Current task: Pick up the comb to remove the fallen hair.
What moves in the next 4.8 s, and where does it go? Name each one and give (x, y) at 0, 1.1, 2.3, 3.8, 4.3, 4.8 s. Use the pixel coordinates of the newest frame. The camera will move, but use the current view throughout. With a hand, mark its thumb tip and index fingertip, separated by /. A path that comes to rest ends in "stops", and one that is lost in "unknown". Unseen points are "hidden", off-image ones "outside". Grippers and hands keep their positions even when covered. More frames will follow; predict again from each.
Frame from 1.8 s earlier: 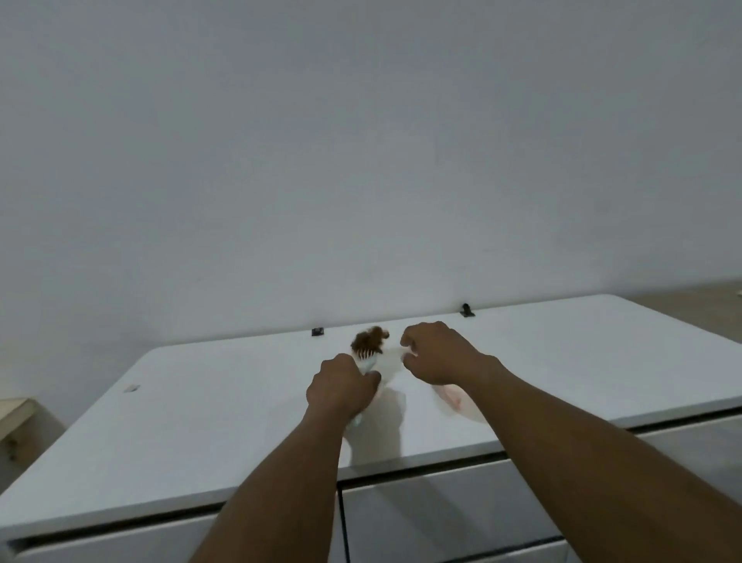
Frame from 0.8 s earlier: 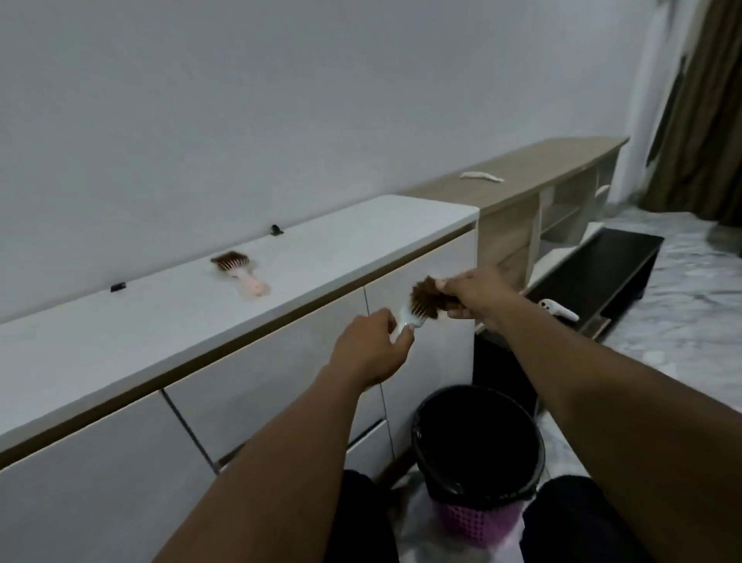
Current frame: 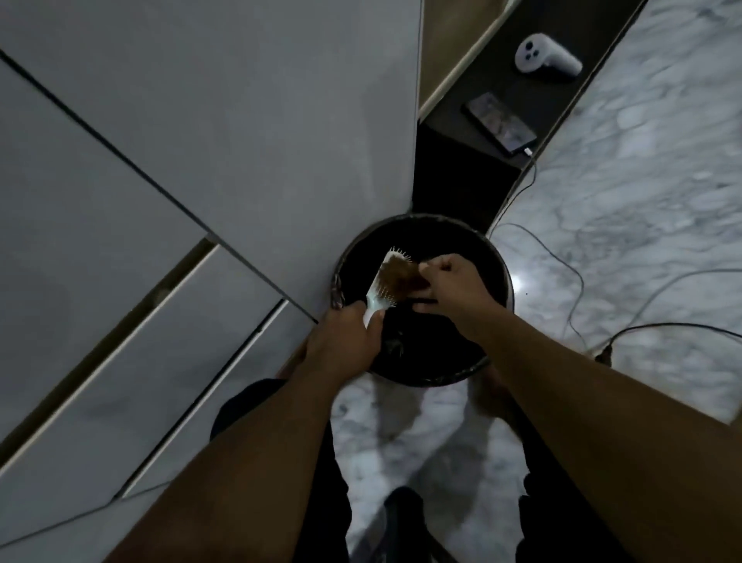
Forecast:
left hand: (380, 309)/(363, 329) (386, 303)/(372, 316) (381, 302)/(370, 315) (379, 299)/(367, 315) stops
right hand: (419, 265)/(421, 270) (407, 271)/(412, 274) (385, 275)/(396, 269) (377, 285)/(385, 274) (398, 275)/(386, 273) (393, 273)/(397, 265)

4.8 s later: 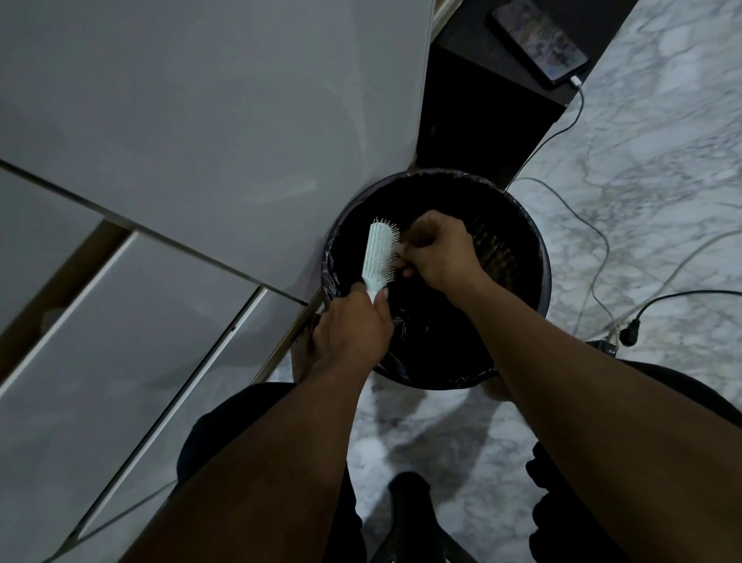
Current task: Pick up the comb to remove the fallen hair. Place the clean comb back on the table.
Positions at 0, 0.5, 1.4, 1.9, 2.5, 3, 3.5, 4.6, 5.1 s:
light blue hairbrush: (376, 279) (372, 273) (389, 270) (380, 274) (386, 271) (383, 267) (391, 273) (312, 107) hidden
left hand: (383, 286)/(364, 299) (379, 280)/(362, 295) (396, 278)/(382, 297) (386, 279)/(374, 296) (393, 280)/(379, 294) (390, 275)/(379, 296) (399, 280)/(383, 296) (341, 161)/(299, 197) unknown
right hand: (400, 249)/(405, 240) (411, 268)/(442, 258) (429, 215)/(421, 234) (376, 251)/(389, 255) (385, 231)/(406, 274) (403, 221)/(402, 241) (406, 233)/(414, 269) (483, 84)/(492, 81) unknown

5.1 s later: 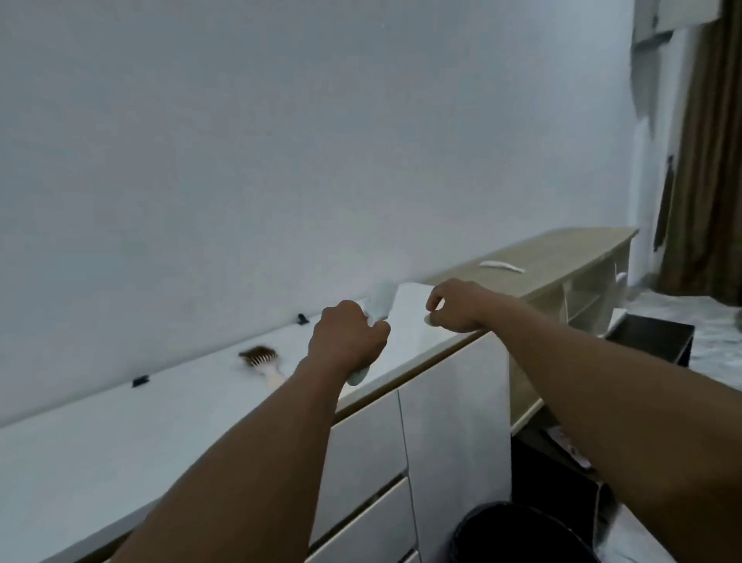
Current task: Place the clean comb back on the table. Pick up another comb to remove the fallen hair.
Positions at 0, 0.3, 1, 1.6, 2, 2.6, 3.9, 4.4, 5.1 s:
light blue hairbrush: (373, 316) (256, 292) (154, 393) (172, 401) (170, 397) (173, 413) (173, 413) hidden hidden
pink hairbrush: (268, 369) (268, 369) (268, 369) (268, 369) (268, 369) (268, 372) (387, 335) (497, 453) outside
clump of brown hair: (257, 354) (257, 354) (257, 354) (257, 354) (257, 354) (257, 354) (391, 293) (502, 414) (514, 554)
left hand: (379, 325)/(364, 335) (260, 300)/(245, 311) (154, 399)/(138, 407) (175, 401)/(159, 408) (174, 392)/(155, 403) (270, 369)/(249, 375) (394, 356)/(376, 350) (506, 474)/(486, 467) outside
right hand: (426, 317)/(427, 309) (318, 283)/(322, 275) (199, 369)/(199, 364) (202, 382)/(198, 383) (210, 370)/(208, 372) (286, 345)/(283, 347) (390, 294)/(399, 311) (510, 416)/(522, 423) (523, 556)/(529, 562)

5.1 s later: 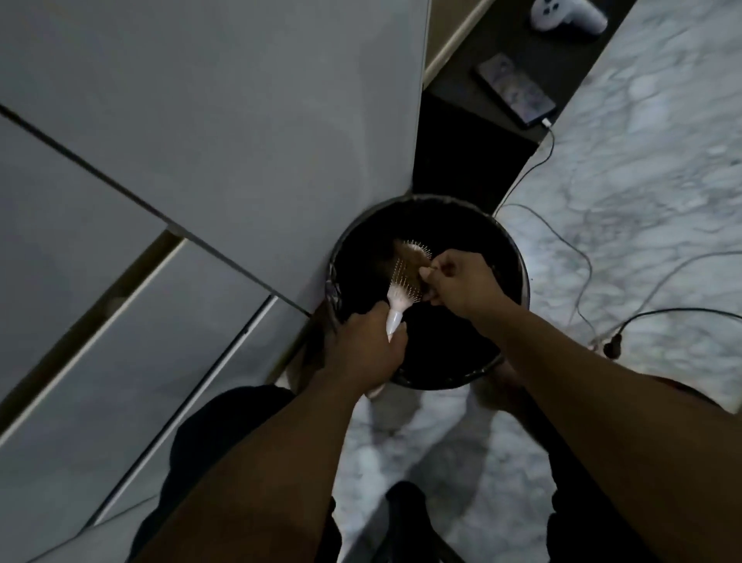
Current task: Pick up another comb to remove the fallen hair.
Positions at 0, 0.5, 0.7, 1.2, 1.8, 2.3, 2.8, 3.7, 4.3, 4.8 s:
pink hairbrush: (398, 305) (378, 289) (386, 289) (385, 282) (393, 280) (396, 283) (389, 281) (398, 283) (392, 281) (398, 276)
clump of brown hair: (410, 266) (394, 251) (398, 252) (408, 246) (415, 244) (414, 244) (416, 236) (422, 239) (430, 233) (444, 233)
left hand: (404, 324)/(390, 332) (388, 300)/(377, 306) (394, 304)/(383, 308) (395, 294)/(383, 301) (402, 292)/(387, 301) (405, 296)/(391, 299) (395, 296)/(383, 288) (402, 298)/(390, 289) (401, 291)/(387, 292) (406, 290)/(390, 298)
right hand: (423, 271)/(430, 280) (420, 260)/(404, 263) (406, 236)/(412, 246) (428, 245)/(419, 245) (424, 241)/(422, 243) (403, 242)/(408, 238) (405, 234)/(418, 219) (400, 243)/(411, 230) (414, 234)/(419, 232) (429, 237)/(426, 237)

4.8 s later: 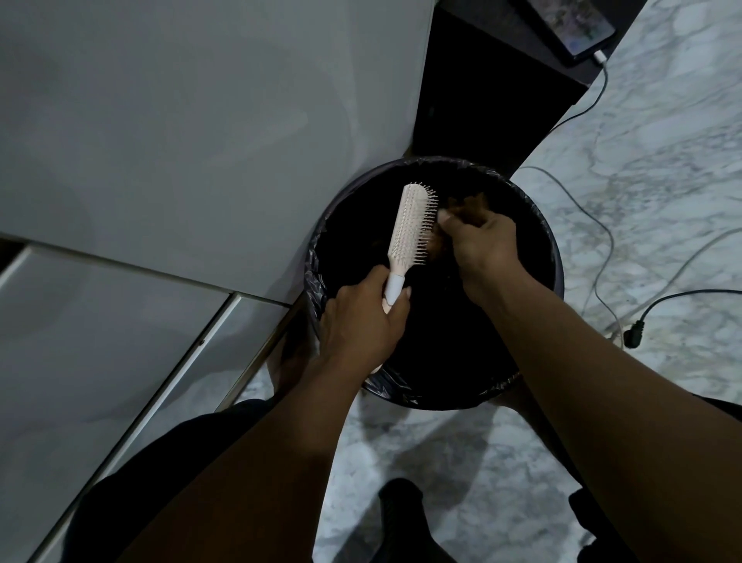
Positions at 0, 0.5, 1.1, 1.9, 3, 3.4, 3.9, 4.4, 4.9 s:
pink hairbrush: (399, 269) (384, 270) (397, 277) (398, 265) (383, 275) (404, 283) (379, 274) (397, 269) (372, 270)
clump of brown hair: (461, 214) (457, 226) (442, 281) (442, 281) (442, 281) (442, 281) (442, 281) hidden hidden
left hand: (409, 288)/(388, 297) (396, 285)/(377, 291) (407, 296)/(384, 304) (408, 286)/(388, 292) (392, 291)/(374, 287) (413, 303)/(394, 302) (388, 290)/(369, 286) (406, 288)/(387, 292) (381, 284)/(364, 283)
right hand: (439, 216)/(435, 216) (425, 252)/(435, 245) (410, 226)/(417, 209) (453, 180)/(423, 207) (405, 226)/(410, 224) (406, 207)/(433, 214) (428, 211)/(438, 240) (408, 204)/(394, 245) (424, 237)/(435, 255)

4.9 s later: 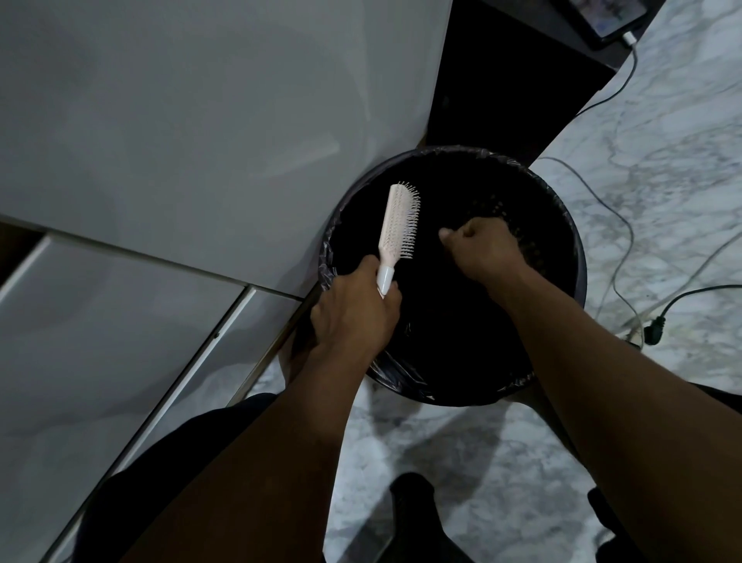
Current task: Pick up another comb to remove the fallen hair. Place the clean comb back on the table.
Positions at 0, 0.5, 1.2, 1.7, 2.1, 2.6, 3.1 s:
pink hairbrush: (387, 263) (409, 278) (418, 276) (401, 275) hidden hidden hidden
left hand: (397, 277)/(379, 277) (417, 292)/(401, 298) (431, 288)/(413, 303) (424, 278)/(401, 312) unknown
right hand: (440, 229)/(451, 249) (410, 220)/(425, 228) (440, 200)/(444, 225) (464, 238)/(482, 208) unknown

